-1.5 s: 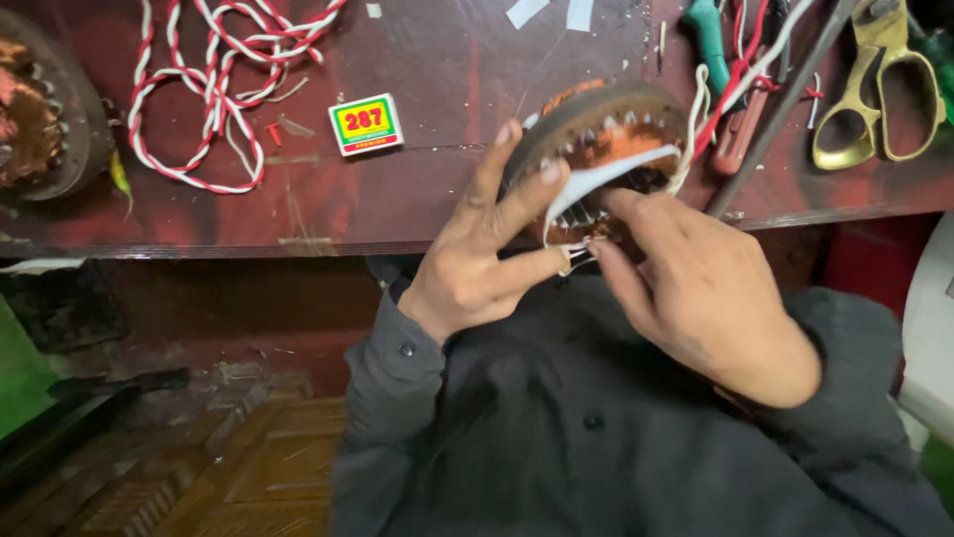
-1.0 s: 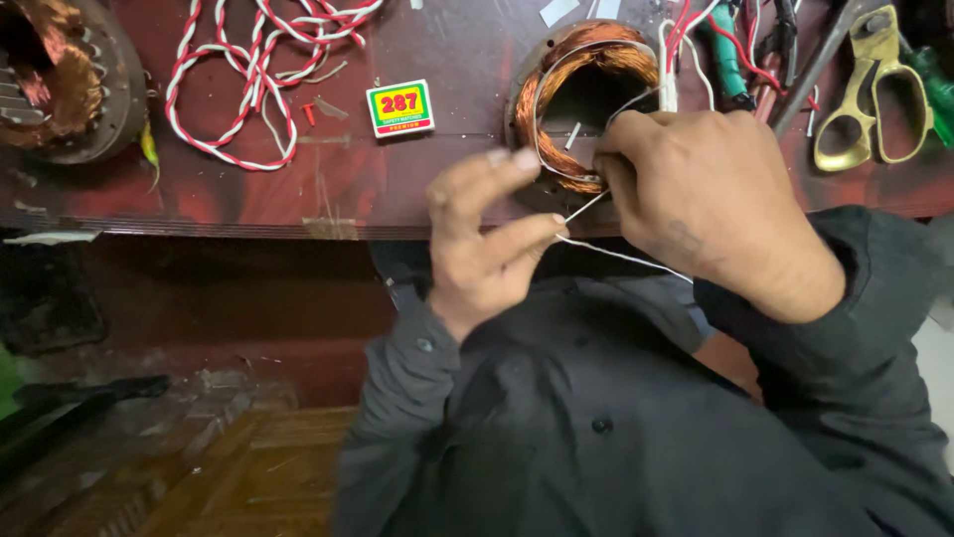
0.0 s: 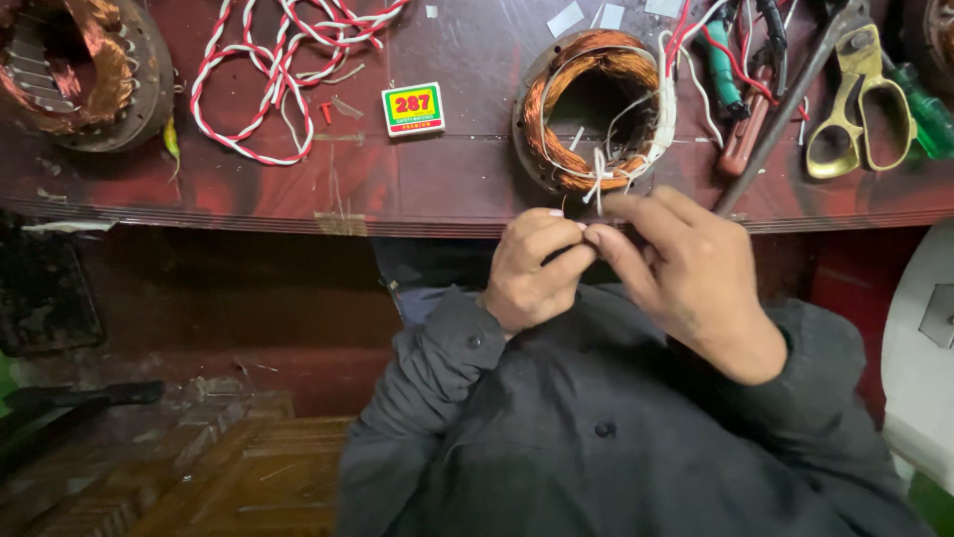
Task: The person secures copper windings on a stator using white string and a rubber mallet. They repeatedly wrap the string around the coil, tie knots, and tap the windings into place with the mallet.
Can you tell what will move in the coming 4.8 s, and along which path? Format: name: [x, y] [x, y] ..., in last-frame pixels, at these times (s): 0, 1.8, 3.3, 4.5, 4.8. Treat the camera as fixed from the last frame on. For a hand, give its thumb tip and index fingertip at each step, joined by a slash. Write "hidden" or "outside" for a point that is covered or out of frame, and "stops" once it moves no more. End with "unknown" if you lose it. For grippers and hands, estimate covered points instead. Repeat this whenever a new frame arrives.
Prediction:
copper-wound stator with lead wires: [593, 113] [593, 113] [593, 113] [593, 113] [582, 129]
white binding string: [598, 194] [604, 213] [582, 242] [592, 206] [556, 217]
left hand: [581, 258]/[594, 248] [580, 257]/[577, 250] [573, 272]/[570, 268] [598, 155]/[621, 145] [486, 225]/[523, 261]
right hand: [603, 232]/[609, 213] [843, 288]/[898, 269] [602, 307]/[606, 275] [609, 201]/[607, 196] [594, 217]/[609, 201]

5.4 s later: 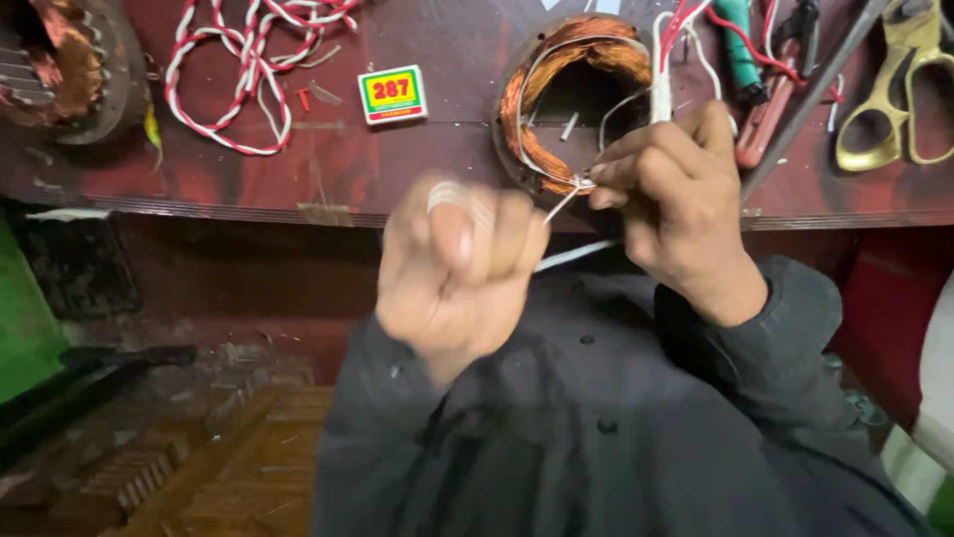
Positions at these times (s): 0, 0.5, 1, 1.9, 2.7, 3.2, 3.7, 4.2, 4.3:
copper-wound stator with lead wires: [578, 107] [584, 103] [567, 122] [582, 109] [583, 117] [570, 173] [575, 156] [564, 141] [564, 140]
white binding string: [558, 209] [528, 208] [583, 193] [543, 222] [545, 98] [542, 262] [520, 224] [518, 216] [518, 216]
left hand: [428, 222]/[456, 264] [544, 254]/[561, 220] [574, 204]/[560, 202] [520, 257]/[504, 254] [518, 120]/[551, 159] [435, 263]/[487, 273] [492, 220]/[486, 143] [555, 241]/[465, 118] [558, 237]/[466, 113]
right hand: [604, 180]/[615, 184] [593, 185]/[615, 169] [602, 199]/[600, 201] [571, 207]/[609, 172] [591, 251]/[597, 231] [573, 279]/[587, 248] [637, 341]/[655, 282] outside outside

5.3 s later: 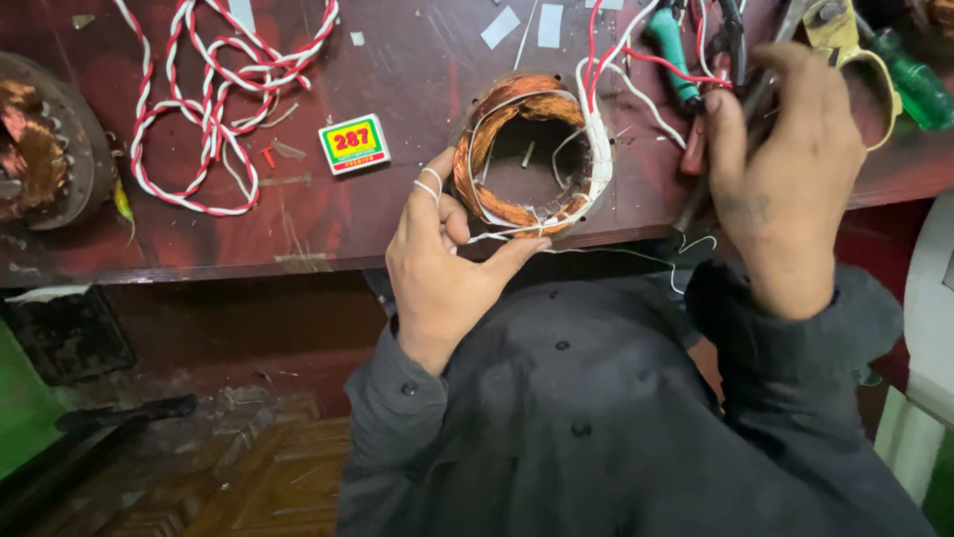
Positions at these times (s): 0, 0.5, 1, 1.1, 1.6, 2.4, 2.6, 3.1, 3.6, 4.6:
copper-wound stator with lead wires: [529, 158] [529, 146] [534, 152] [531, 156] [530, 154] [558, 171] [568, 182] [573, 193] [575, 197] [590, 204]
white binding string: [499, 236] [503, 226] [524, 237] [523, 237] [525, 238] [531, 254] [535, 270] [530, 286] stops
mallet with metal handle: [753, 101] [838, 186] [666, 191] [654, 205] [646, 219] [704, 191] [676, 250] [704, 240] [738, 228] [703, 259]
left hand: [543, 240]/[451, 149] [541, 227]/[450, 125] [567, 218]/[455, 161] [568, 218]/[455, 167] [573, 214]/[458, 168] [594, 259]/[484, 166] [602, 280]/[491, 186] [611, 296]/[495, 214] [608, 300]/[493, 207] [613, 296]/[501, 204]
right hand: [733, 114]/[769, 76] [827, 191]/[912, 119] [666, 245]/[702, 175] [663, 250]/[692, 177] [649, 266]/[683, 194] [758, 284]/[733, 184] [768, 291]/[736, 199] [781, 304]/[760, 198] [764, 337]/[715, 243] [844, 325]/[760, 265]

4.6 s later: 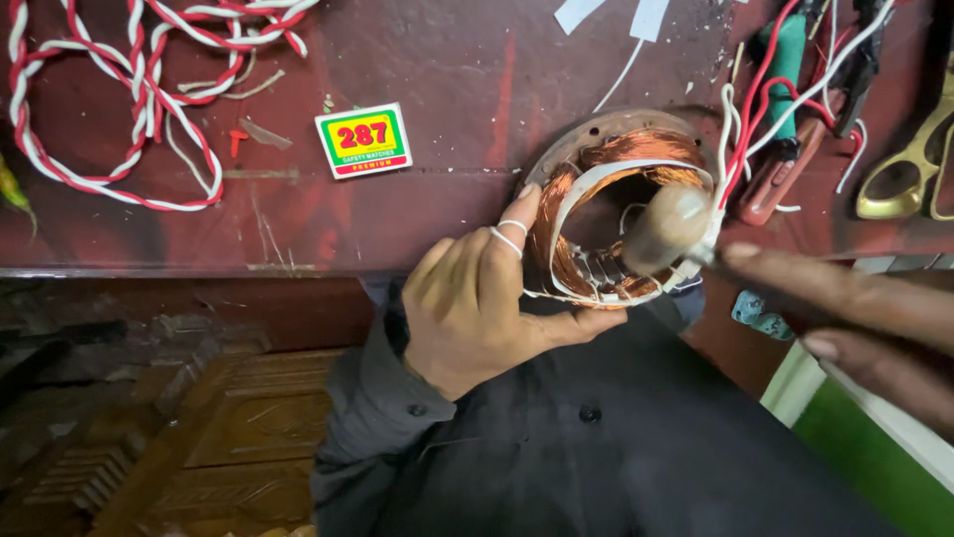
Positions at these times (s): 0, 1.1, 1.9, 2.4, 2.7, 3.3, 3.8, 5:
copper-wound stator with lead wires: [623, 209] [603, 168] [594, 157] [614, 172] stops
white binding string: [540, 294] [514, 242] [510, 231] [522, 262] [543, 311] [593, 324] [519, 254] [541, 277]
mallet with metal handle: [708, 257] [637, 316] [677, 304] [921, 142] [910, 98] [859, 186] stops
left hand: [623, 302]/[519, 194] [566, 254]/[508, 131] [557, 239]/[493, 117] [505, 297]/[479, 232] [548, 410]/[549, 405] [578, 487]/[585, 442] [487, 231]/[450, 224] [545, 209]/[540, 189]
right hand: [822, 335]/[757, 266] [683, 285]/[608, 314] [726, 258]/[641, 275] [859, 212]/[880, 168] [846, 165]/[893, 113] [589, 259]/[555, 228] [594, 253]/[561, 238] [586, 260]/[555, 243]

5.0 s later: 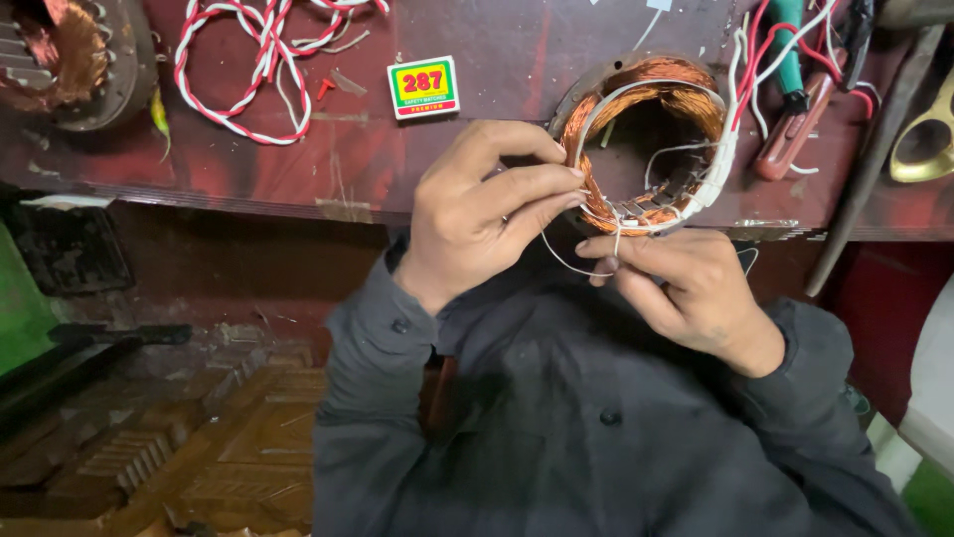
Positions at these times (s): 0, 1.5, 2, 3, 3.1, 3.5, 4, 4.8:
copper-wound stator with lead wires: [644, 146] [640, 147] [638, 145] [620, 142] [618, 143] [616, 142] [615, 135] [626, 126]
white binding string: [574, 268] [575, 276] [572, 273] [664, 342] [640, 342] [625, 252] [605, 304] [676, 253]
left hand: [578, 195]/[573, 167] [568, 166]/[542, 153] [563, 166]/[544, 137] [617, 238]/[649, 206] [625, 235]/[650, 209] [634, 236]/[644, 207] [612, 222]/[617, 217] [647, 187]/[654, 178]
right hand: [620, 265]/[590, 244] [613, 275]/[582, 254] [610, 270]/[577, 249] [654, 364]/[626, 350] [625, 366]/[603, 350] [544, 356]/[541, 338] [652, 390]/[662, 355] [700, 273]/[706, 263]

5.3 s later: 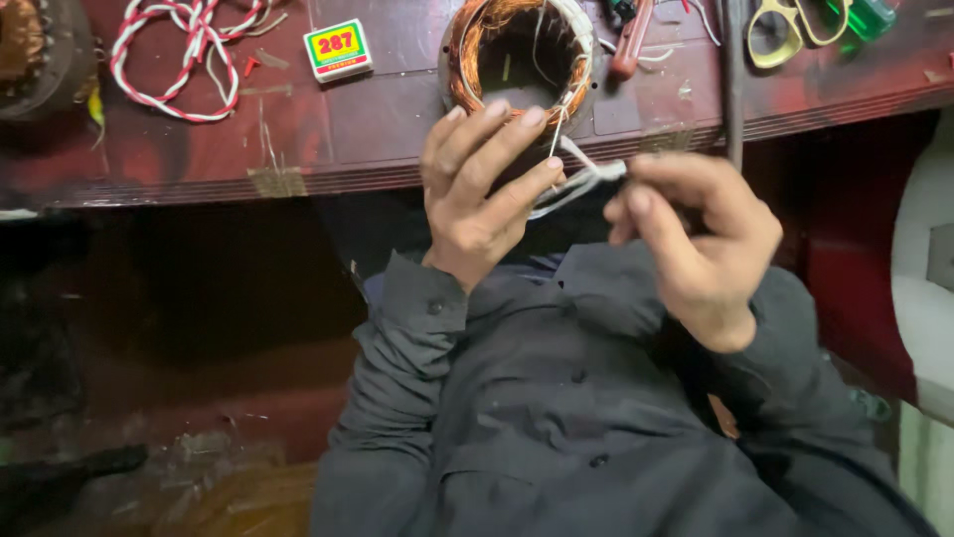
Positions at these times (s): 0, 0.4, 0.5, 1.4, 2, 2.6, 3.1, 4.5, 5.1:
white binding string: [581, 170] [561, 152] [565, 159] [592, 236] [590, 217] [575, 206] [570, 213] [570, 214] [568, 224]
left hand: [545, 170]/[556, 163] [550, 205]/[567, 190] [554, 215]/[571, 197] [594, 260]/[615, 277] [602, 239]/[617, 230] [573, 244]/[578, 229] [577, 261]/[573, 251] [574, 264]/[568, 254] [571, 265]/[568, 256]
right hand: [634, 199]/[635, 174] [585, 191]/[588, 170] [586, 223]/[590, 186] [624, 275]/[638, 244] [625, 282]/[639, 254] [627, 267]/[629, 233] [604, 119]/[602, 107] [591, 165]/[585, 130] [558, 174]/[567, 148]

